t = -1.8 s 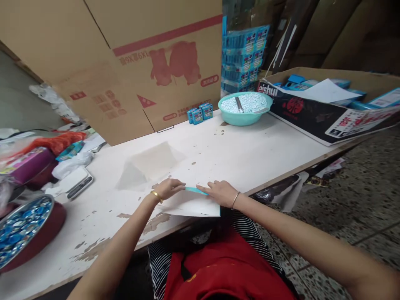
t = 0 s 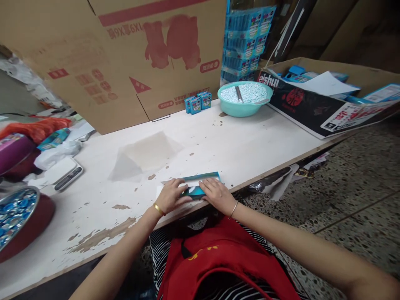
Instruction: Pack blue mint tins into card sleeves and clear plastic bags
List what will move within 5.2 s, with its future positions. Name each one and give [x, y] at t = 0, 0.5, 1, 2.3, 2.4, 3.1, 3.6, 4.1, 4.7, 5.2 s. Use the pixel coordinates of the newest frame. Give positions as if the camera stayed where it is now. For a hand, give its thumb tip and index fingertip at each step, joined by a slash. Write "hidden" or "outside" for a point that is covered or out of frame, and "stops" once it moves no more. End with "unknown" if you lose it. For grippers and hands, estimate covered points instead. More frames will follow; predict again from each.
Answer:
blue and white card tray: [192, 186] [192, 186] [195, 185] [198, 187] [197, 186] [194, 181] [193, 180] [192, 180] [195, 172] [206, 136]
left hand: [190, 196]/[188, 190] [189, 199]/[187, 199] [190, 196]/[182, 198] [193, 212]/[194, 210] [193, 211]/[194, 210] [195, 210]/[200, 199] [205, 206]/[205, 200] [205, 204]/[203, 208] [207, 195]/[206, 199] [193, 108]/[183, 97]
right hand: [203, 197]/[199, 186] [204, 196]/[206, 193] [202, 193]/[207, 194] [211, 207]/[211, 208] [211, 205]/[210, 207] [213, 203]/[208, 202] [208, 202]/[203, 195] [206, 202]/[208, 204] [208, 180]/[205, 171] [218, 142]/[215, 135]

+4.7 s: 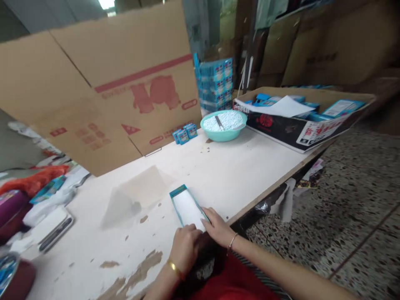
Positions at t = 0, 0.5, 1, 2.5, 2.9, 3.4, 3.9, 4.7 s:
blue and white card tray: [189, 210] [198, 175] [198, 177] [198, 178] [197, 181] [194, 166] [180, 151] [177, 153]
pair of blue mint tins: [181, 136] [181, 136] [181, 132] [195, 143] [195, 143] [190, 143] [174, 134] [171, 140]
pair of blue mint tins: [191, 131] [191, 131] [191, 131] hidden [195, 157] [195, 160] [173, 141] [174, 148]
left hand: [203, 237]/[204, 241] [183, 143]/[173, 134] [184, 133]/[178, 128] unknown
right hand: [204, 218]/[199, 208] [210, 171]/[206, 164] [208, 167]/[207, 156] [208, 166]/[206, 155] [209, 166]/[206, 157] [203, 170]/[202, 160] [257, 130]/[258, 124] [288, 116]/[287, 117]

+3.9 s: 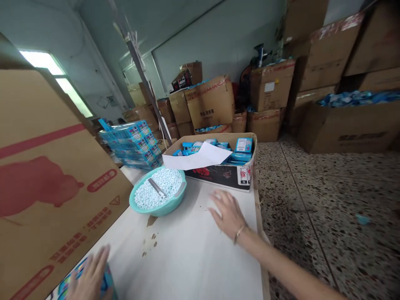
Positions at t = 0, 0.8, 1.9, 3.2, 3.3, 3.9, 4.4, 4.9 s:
blue and white card tray: [109, 282] outside stops
pair of blue mint tins: [76, 273] [86, 283] stops
pair of blue mint tins: [78, 291] outside stops
white printed paper sheet: [200, 157] [200, 157] [182, 197] hidden hidden hidden hidden hidden
narrow metal scoop: [157, 187] [157, 187] [157, 187] [157, 187] [157, 187] [157, 187] [155, 217] [145, 204]
left hand: [118, 268]/[121, 237] [171, 218]/[166, 220] unknown
right hand: [210, 207]/[206, 196] [227, 176]/[227, 176] unknown

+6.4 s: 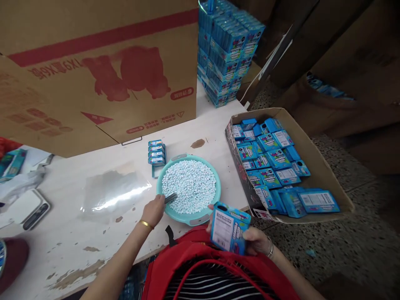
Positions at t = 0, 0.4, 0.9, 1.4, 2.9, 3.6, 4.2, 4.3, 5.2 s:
narrow metal scoop: [169, 199] [186, 182] [183, 182] [190, 188] [194, 185] [177, 184] [190, 187] [190, 186] [179, 186]
blue mint tin: [229, 229] [216, 201] [208, 188] [199, 190] [206, 186] [211, 185] [221, 184] [216, 184] [215, 184]
left hand: [165, 204]/[165, 203] [188, 186]/[191, 183] [179, 187]/[180, 183] [183, 192]/[185, 191] [186, 192]/[185, 192] [170, 189]/[171, 190] [185, 192]/[185, 188] [183, 192]/[184, 188] [173, 190]/[173, 191]
right hand: [235, 229]/[218, 210] [211, 209]/[215, 187] [211, 192]/[211, 184] [207, 194]/[201, 187] [215, 192]/[210, 183] [217, 191]/[215, 182] [225, 190]/[224, 182] [222, 191]/[219, 182] [222, 190]/[219, 180]

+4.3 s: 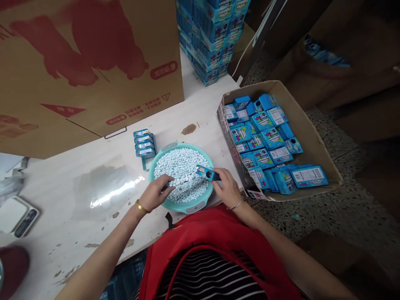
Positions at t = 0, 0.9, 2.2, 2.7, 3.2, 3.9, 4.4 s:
narrow metal scoop: [180, 181] [169, 180] [188, 182] [173, 171] [183, 173] [170, 181] [180, 178]
blue mint tin: [208, 173] [208, 173] [196, 178] [198, 146] [194, 129] [196, 134] [196, 134]
blue mint tin: hidden hidden hidden hidden hidden [238, 130] [221, 177]
left hand: [174, 186]/[175, 181] [164, 184]/[165, 185] [177, 186]/[178, 189] [173, 180]/[170, 179] [181, 178]/[179, 176] [167, 187]/[167, 188] [183, 179]/[183, 176]
right hand: [214, 180]/[211, 171] [214, 180]/[211, 170] [204, 183]/[198, 175] [202, 152]/[203, 142] [196, 134]/[196, 125] [237, 140]/[239, 123] [218, 175]/[221, 168]

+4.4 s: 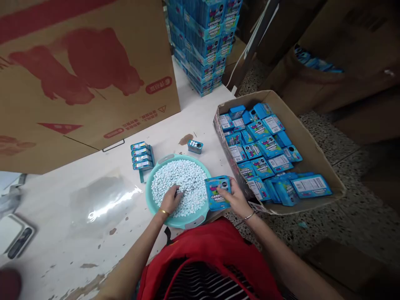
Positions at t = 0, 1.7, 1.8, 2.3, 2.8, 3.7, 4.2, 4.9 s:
narrow metal scoop: [179, 192] hidden [168, 194] [179, 205] [165, 199] [178, 200] [171, 191] [177, 196]
blue mint tin: [219, 193] [196, 185] [202, 182] [188, 199] [198, 191] [193, 193] [196, 193] [210, 188]
left hand: [181, 193]/[181, 190] [175, 179]/[174, 174] [171, 198]/[172, 194] [170, 210]/[172, 208] [161, 202]/[162, 202] [173, 205]/[174, 201] [162, 198]/[162, 198] [176, 200]/[177, 195]
right hand: [216, 191]/[219, 183] [203, 189]/[201, 179] [204, 192]/[203, 182] [198, 204]/[189, 196] [205, 198]/[201, 187] [202, 199]/[194, 190] [203, 198]/[197, 189] [213, 194]/[213, 183]

